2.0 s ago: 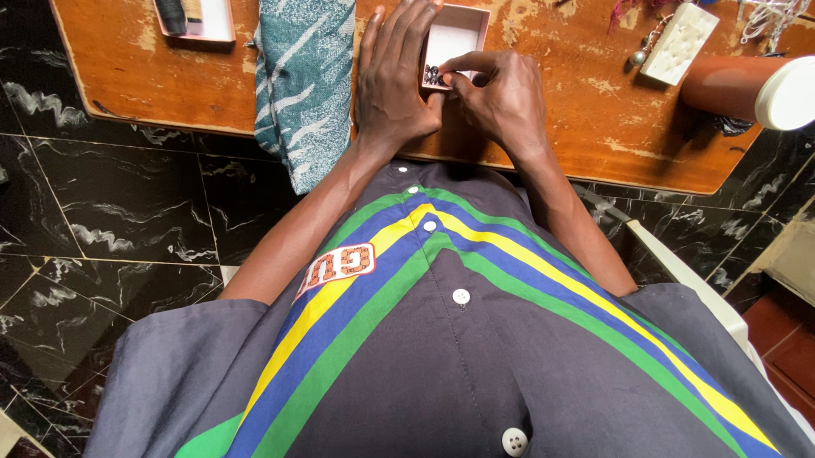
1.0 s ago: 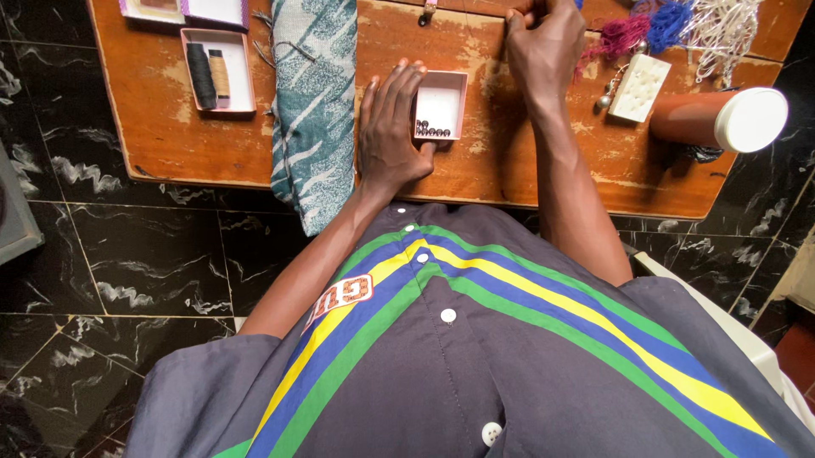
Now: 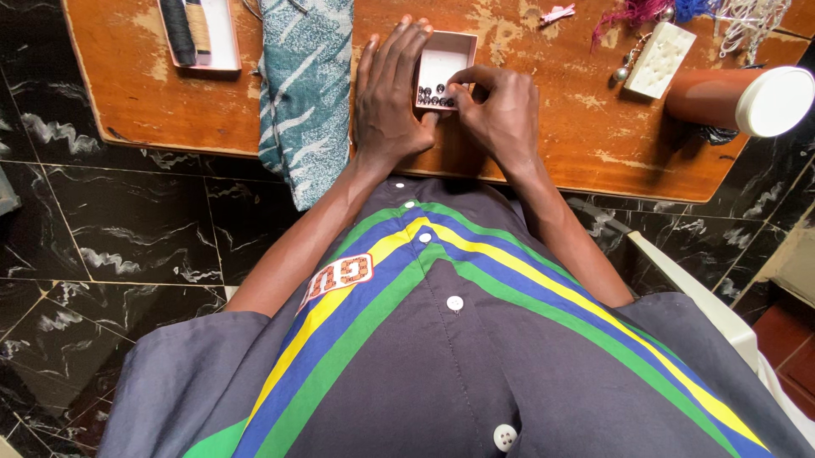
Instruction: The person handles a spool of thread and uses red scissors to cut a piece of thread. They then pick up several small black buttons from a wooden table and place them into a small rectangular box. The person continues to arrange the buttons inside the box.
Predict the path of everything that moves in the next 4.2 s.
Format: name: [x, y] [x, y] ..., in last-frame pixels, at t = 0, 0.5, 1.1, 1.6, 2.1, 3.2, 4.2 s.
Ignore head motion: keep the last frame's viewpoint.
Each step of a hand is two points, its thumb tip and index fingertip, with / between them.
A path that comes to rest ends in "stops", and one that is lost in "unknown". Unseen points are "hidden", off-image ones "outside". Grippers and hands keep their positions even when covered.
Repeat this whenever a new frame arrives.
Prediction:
right hand: [453, 84]/[454, 80] [445, 90]/[447, 84] [445, 92]/[448, 86] [482, 48]/[478, 42] outside [454, 92]/[448, 79] [455, 92]/[455, 87]

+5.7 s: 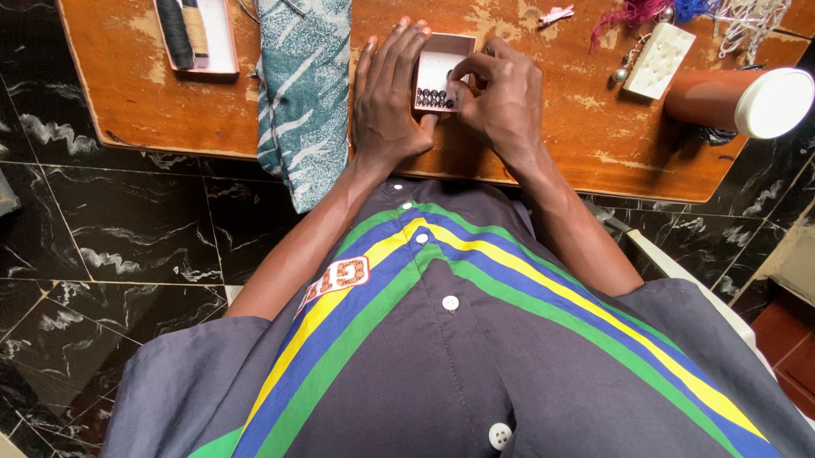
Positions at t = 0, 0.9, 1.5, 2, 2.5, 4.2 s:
right hand: [458, 76]/[462, 69] [459, 96]/[455, 88] [462, 100]/[457, 91] [511, 66]/[495, 51] [439, 117]/[425, 84] unknown

